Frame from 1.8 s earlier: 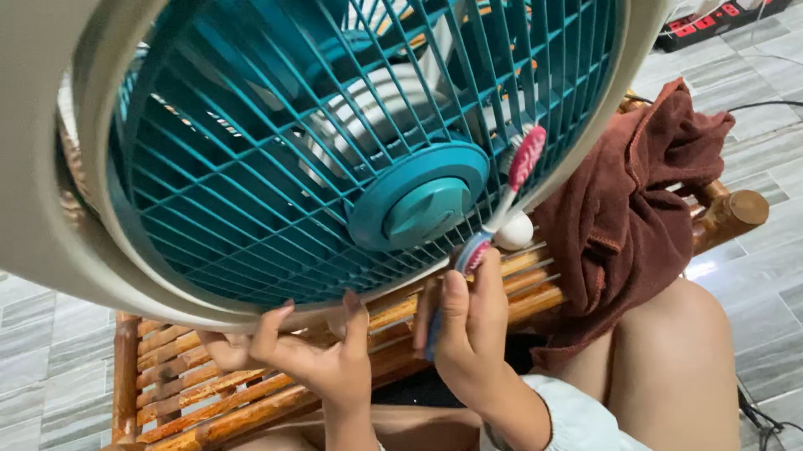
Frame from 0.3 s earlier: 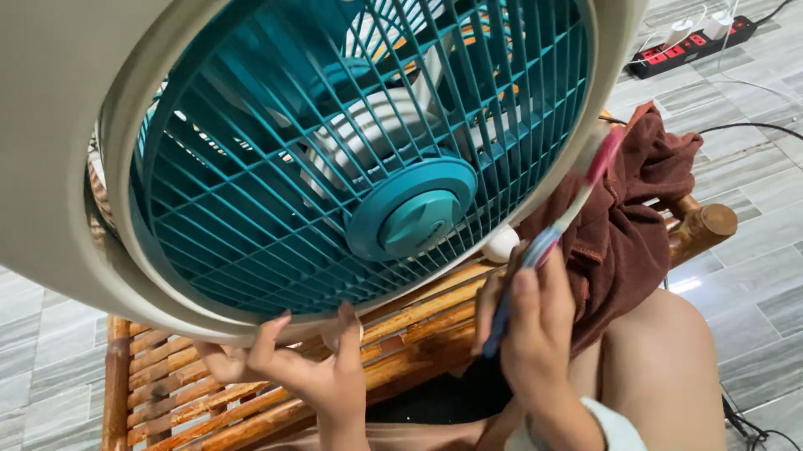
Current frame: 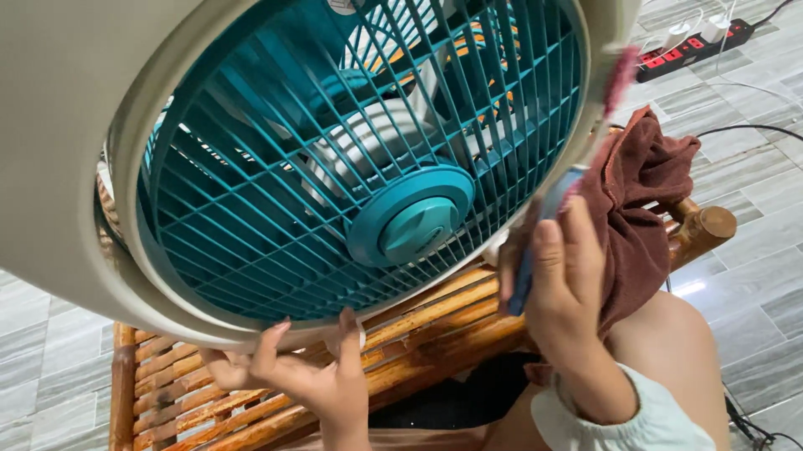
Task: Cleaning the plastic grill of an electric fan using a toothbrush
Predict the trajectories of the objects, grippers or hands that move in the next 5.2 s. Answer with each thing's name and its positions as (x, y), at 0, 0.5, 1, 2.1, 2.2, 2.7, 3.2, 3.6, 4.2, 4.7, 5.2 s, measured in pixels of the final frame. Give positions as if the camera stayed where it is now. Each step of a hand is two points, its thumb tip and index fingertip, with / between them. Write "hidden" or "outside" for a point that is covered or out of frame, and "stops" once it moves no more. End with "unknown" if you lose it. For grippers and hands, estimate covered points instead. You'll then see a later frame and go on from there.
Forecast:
pink, white and blue toothbrush: (575, 175) (656, 154) (594, 184) (580, 163) (577, 168) (558, 172) (560, 177) (559, 172) (566, 171) (578, 166) (558, 187)
electric fan with teal grill: (358, 163) (348, 159) (341, 169) (354, 178) (354, 178) (341, 174) (352, 175) (350, 178) (343, 178) (346, 179) (350, 177)
left hand: (347, 313)/(283, 328) (392, 306)/(263, 311) (369, 292)/(265, 306) (376, 278)/(289, 303) (376, 278)/(290, 301) (349, 284)/(277, 304) (366, 275)/(296, 300) (370, 277)/(284, 296) (363, 280)/(281, 297) (361, 291)/(285, 299) (365, 288)/(284, 300)
right hand: (541, 223)/(526, 223) (659, 152)/(659, 147) (592, 194)/(607, 169) (580, 159)/(593, 147) (577, 166)/(590, 155) (563, 171)/(565, 155) (565, 177)/(566, 159) (562, 173)/(562, 158) (567, 164)/(582, 158) (582, 164)/(599, 155) (560, 188)/(581, 180)

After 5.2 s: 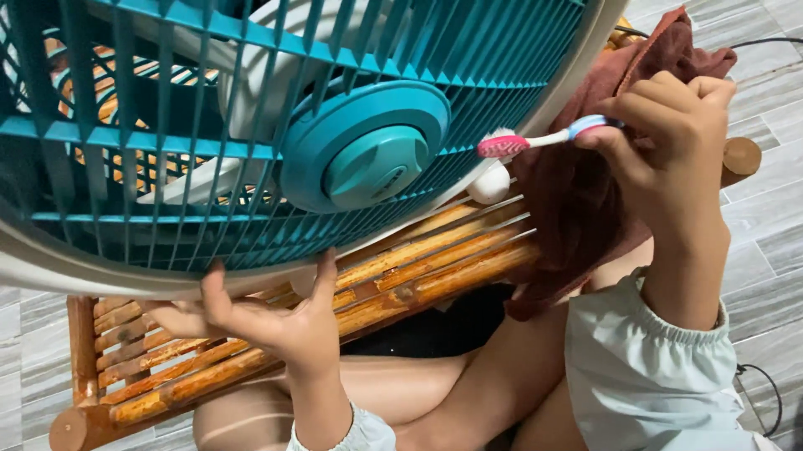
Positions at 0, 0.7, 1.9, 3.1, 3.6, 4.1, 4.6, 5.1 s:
pink, white and blue toothbrush: (562, 135) (589, 123) (584, 107) (570, 118) (562, 117) (547, 140) (569, 130) (546, 150)
electric fan with teal grill: (301, 115) (305, 120) (292, 108) (289, 100) (297, 105) (301, 103) (308, 106) (311, 106)
right hand: (564, 136)/(591, 127) (618, 118)/(600, 173) (580, 111)/(601, 94) (570, 135)/(580, 110) (555, 125)/(568, 110) (550, 155)/(566, 135) (574, 143)/(593, 128) (553, 165)/(566, 153)

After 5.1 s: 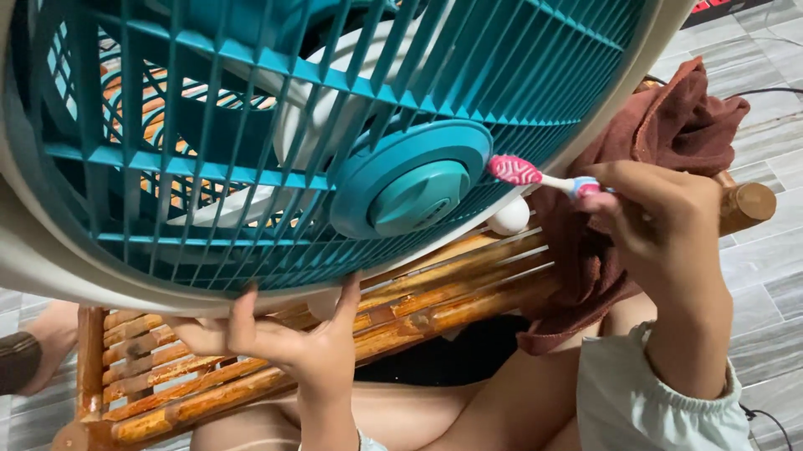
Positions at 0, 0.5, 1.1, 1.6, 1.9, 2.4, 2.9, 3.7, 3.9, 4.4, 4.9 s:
pink, white and blue toothbrush: (568, 185) (573, 172) (593, 175) (589, 163) (585, 159) (579, 174) (583, 164) (593, 172) (609, 182) (590, 183) (598, 175)
right hand: (575, 201)/(588, 190) (580, 191)/(589, 172) (590, 186)/(620, 176) (590, 176)/(592, 167) (582, 168)/(597, 168) (575, 184)/(599, 166) (579, 171)/(599, 164) (600, 189)/(619, 177) (608, 190)/(632, 186) (592, 196)/(621, 188) (600, 185)/(625, 180)

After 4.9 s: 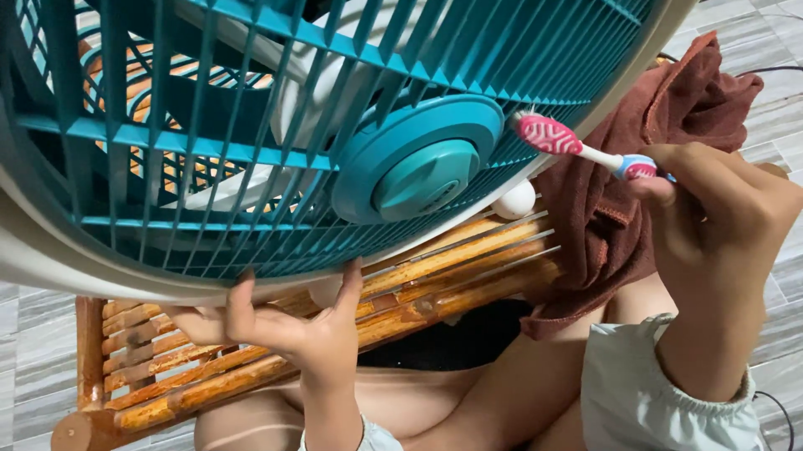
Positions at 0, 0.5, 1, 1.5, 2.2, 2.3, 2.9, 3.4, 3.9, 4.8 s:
pink, white and blue toothbrush: (612, 162) (613, 153) (627, 179) (612, 171) (600, 165) (600, 164) (546, 192) (566, 152) (531, 184) (524, 226)
electric fan with teal grill: (348, 121) (351, 121) (346, 121) (355, 124) (348, 123) (352, 123) (356, 122) (361, 122) (357, 119) (343, 143)
left hand: (352, 254)/(251, 284) (360, 252)/(251, 274) (360, 250)/(253, 283) (360, 253)/(256, 277) (359, 256)/(254, 282) (357, 255)/(256, 279) (358, 257)/(251, 283) (351, 259)/(246, 287) (331, 278)/(307, 297) (276, 306)/(253, 283)
right hand: (615, 172)/(640, 167) (620, 163)/(643, 159) (629, 191)/(652, 180) (617, 178)/(635, 175) (609, 175)/(631, 172) (603, 172)/(631, 171) (571, 226)/(602, 162) (612, 186)/(586, 130) (569, 206)/(540, 168) (553, 231)/(540, 232)

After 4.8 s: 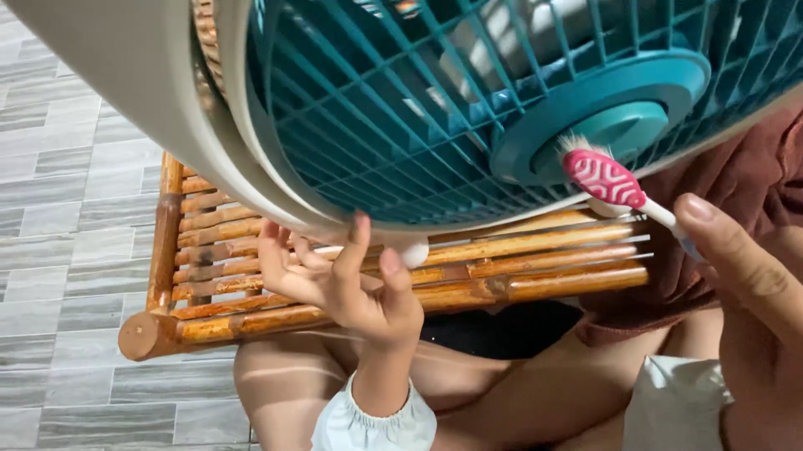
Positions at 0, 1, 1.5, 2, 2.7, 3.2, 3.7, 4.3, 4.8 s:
pink, white and blue toothbrush: (665, 218) (620, 256) (591, 199) (611, 193) (626, 192) (629, 200) (637, 191) (630, 208) (638, 196)
electric fan with teal grill: (502, 88) (450, 112) (449, 126) (448, 126) (449, 128) (453, 127) stops
left hand: (384, 248)/(370, 219) (399, 225)/(394, 215) (426, 204)/(425, 215) (426, 202)/(427, 232) (433, 204)/(430, 229) (427, 205)/(428, 233) (427, 206)/(430, 233) (430, 207)/(425, 238) (423, 211)/(424, 241)
right hand: (706, 228)/(683, 227) (673, 257)/(669, 232) (635, 190)/(641, 171) (669, 180)/(676, 163) (696, 179)/(692, 159) (691, 191)/(699, 172) (705, 179)/(707, 158) (693, 199)/(704, 179) (698, 190)/(717, 172)

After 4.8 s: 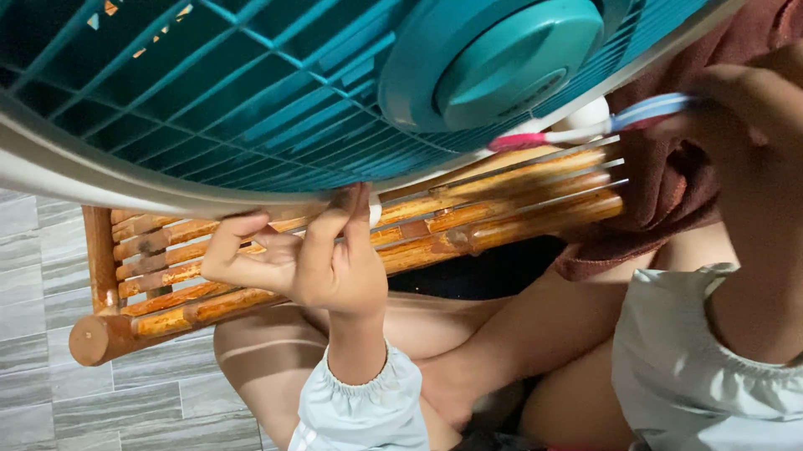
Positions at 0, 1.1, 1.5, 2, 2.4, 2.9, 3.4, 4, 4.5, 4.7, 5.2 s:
pink, white and blue toothbrush: (602, 128) (588, 143) (564, 139) (557, 141) (561, 134) (626, 124) (605, 116) (587, 126) (569, 132) (612, 123) (557, 149)
electric fan with teal grill: (364, 73) (373, 43) (368, 36) (366, 38) (367, 39) (369, 39) (369, 40) (365, 33) (382, 24) (383, 24) (393, 29)
right hand: (669, 111)/(690, 85) (650, 124)/(671, 94) (612, 124)/(647, 96) (604, 125)/(630, 91) (609, 116)/(641, 81) (685, 94)/(723, 66) (686, 95)/(698, 68) (646, 108)/(683, 76) (615, 118)/(659, 73) (691, 101)/(718, 72) (611, 126)/(642, 101)

